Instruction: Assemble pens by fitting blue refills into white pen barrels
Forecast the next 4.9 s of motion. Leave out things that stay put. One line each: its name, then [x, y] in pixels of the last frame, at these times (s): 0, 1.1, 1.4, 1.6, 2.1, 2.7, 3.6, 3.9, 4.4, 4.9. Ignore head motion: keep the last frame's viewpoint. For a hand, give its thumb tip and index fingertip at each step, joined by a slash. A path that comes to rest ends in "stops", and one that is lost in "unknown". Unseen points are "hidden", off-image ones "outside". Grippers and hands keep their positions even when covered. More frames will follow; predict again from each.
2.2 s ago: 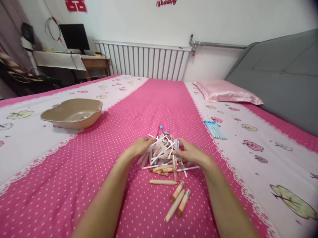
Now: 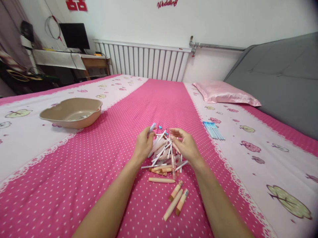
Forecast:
pale blue pen barrel: [152, 128] [152, 134] [154, 134] [156, 134] [160, 133] [166, 138] [163, 132] [142, 125] stops
white pen refill: hidden [160, 131] [164, 134] [170, 132] [186, 124] [186, 123] [166, 127] [143, 120] [142, 121] [143, 123]
left hand: [153, 133]/[156, 129] [150, 135]/[153, 133] [155, 136]/[160, 135] [158, 138]/[163, 136] [161, 136]/[163, 134] [166, 141]/[169, 138] [165, 136]/[167, 136] [147, 127]/[149, 128] [146, 131]/[148, 128] [146, 131]/[148, 129]
right hand: [170, 136]/[169, 130] [172, 139]/[167, 131] [171, 137]/[166, 129] [168, 138]/[162, 137] [185, 126]/[184, 125] [184, 125]/[186, 124] [173, 131]/[170, 117] [180, 134]/[176, 129] [169, 163]/[161, 163] [169, 155]/[162, 153]

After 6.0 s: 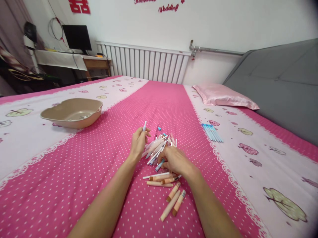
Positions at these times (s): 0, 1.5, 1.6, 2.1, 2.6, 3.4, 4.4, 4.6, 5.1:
pale blue pen barrel: [145, 128] [161, 138] [162, 138] [163, 138] [164, 139] [166, 139] stops
white pen refill: [146, 124] [166, 137] [166, 137] hidden hidden hidden hidden hidden hidden
blue translucent pen tube: [160, 166] [176, 136] [175, 137] [174, 138] [175, 138] [180, 140] [179, 141] [180, 142] [178, 141]
left hand: [147, 132]/[150, 131] [158, 140]/[162, 138] [158, 141]/[163, 139] [161, 141]/[165, 139] [161, 142]/[166, 137] [164, 141]/[166, 139] stops
right hand: [164, 166]/[158, 163] [173, 138]/[169, 135] [172, 139]/[168, 136] [172, 140]/[168, 137] [172, 140]/[168, 137] [172, 136]/[172, 143] [170, 138]/[172, 147] [171, 137]/[171, 143] [170, 142]/[169, 140]

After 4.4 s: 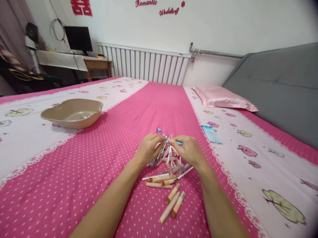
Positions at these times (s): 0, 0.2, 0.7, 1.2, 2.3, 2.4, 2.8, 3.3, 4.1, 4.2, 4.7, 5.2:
pale blue pen barrel: [166, 141] [167, 141] [167, 141] [168, 141] [168, 141] [166, 141] [167, 141] [168, 143] [154, 131] [152, 130] [159, 128] [159, 120]
blue translucent pen tube: [179, 143] [180, 143] [177, 142] [180, 143] [179, 141] [178, 141] [175, 141] [175, 143] [161, 128] [157, 126] [165, 128] [165, 115]
small blue end cap: [160, 130] [160, 130] [160, 130] [160, 130] [160, 130] [160, 130] [160, 130] [160, 130] [160, 130] [160, 130] [162, 126] [165, 122]
left hand: [164, 143]/[167, 142] [164, 144]/[167, 141] [165, 143]/[167, 141] [164, 143]/[168, 142] [164, 143]/[168, 142] [164, 143]/[167, 141] [165, 143]/[168, 141] [166, 145]/[168, 142] [152, 135]/[153, 134] [150, 134]/[151, 133] [157, 129]/[157, 129] [163, 124]/[162, 128]
right hand: [170, 140]/[172, 148] [170, 138]/[171, 144] [170, 143]/[169, 141] [171, 137]/[172, 146] [171, 137]/[172, 147] [169, 139]/[168, 139] [168, 142]/[167, 141] [168, 143]/[167, 143] [184, 133]/[184, 125] [186, 133]/[185, 126] [191, 131]/[189, 126] [185, 132]/[183, 127]

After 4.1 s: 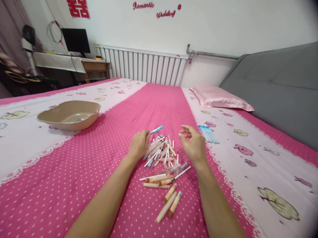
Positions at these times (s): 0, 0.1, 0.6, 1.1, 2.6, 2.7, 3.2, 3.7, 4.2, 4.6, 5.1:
pale blue pen barrel: [152, 132] [149, 131] [157, 129] [156, 121] [169, 138] [169, 138] [169, 137] [160, 133] [156, 132] stops
blue translucent pen tube: [158, 129] [155, 127] [163, 128] [162, 116] [176, 134] [175, 134] [175, 133] [158, 123] [153, 123] stops
small blue end cap: [157, 131] [157, 131] [159, 127] [162, 123] [183, 127] [183, 127] [179, 129] [158, 116] [150, 117] [154, 115] [151, 116]
left hand: [150, 136]/[150, 135] [147, 135]/[148, 134] [155, 130]/[155, 130] [161, 124]/[159, 129] [168, 141]/[167, 148] [167, 141]/[167, 148] [167, 140]/[166, 148] [163, 135]/[166, 134] [163, 134]/[159, 135] stops
right hand: [180, 133]/[180, 126] [183, 133]/[182, 127] [187, 132]/[185, 126] [182, 132]/[179, 127] [186, 127]/[186, 124] [186, 127]/[185, 125] [180, 130]/[180, 127] [171, 141]/[170, 137] [160, 152]/[164, 146] [161, 149]/[163, 147] [160, 148]/[162, 147]

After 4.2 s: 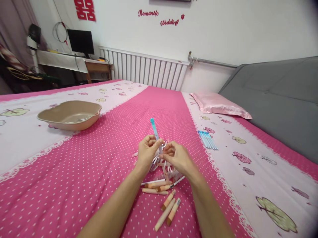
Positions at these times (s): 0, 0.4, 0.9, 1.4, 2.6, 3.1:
pale blue pen barrel: [157, 136] [159, 136] [158, 135] [161, 135] [218, 141] [213, 141]
blue translucent pen tube: [154, 127] [157, 126] [155, 126] [159, 125] [215, 134] [210, 135]
small blue end cap: [152, 121] [156, 120] [154, 120] [158, 119] [215, 130] [208, 132]
right hand: [160, 156]/[165, 151] [162, 154]/[163, 152] [160, 152]/[162, 151] [162, 148]/[164, 147] [221, 149]/[221, 149] [219, 146]/[218, 147]

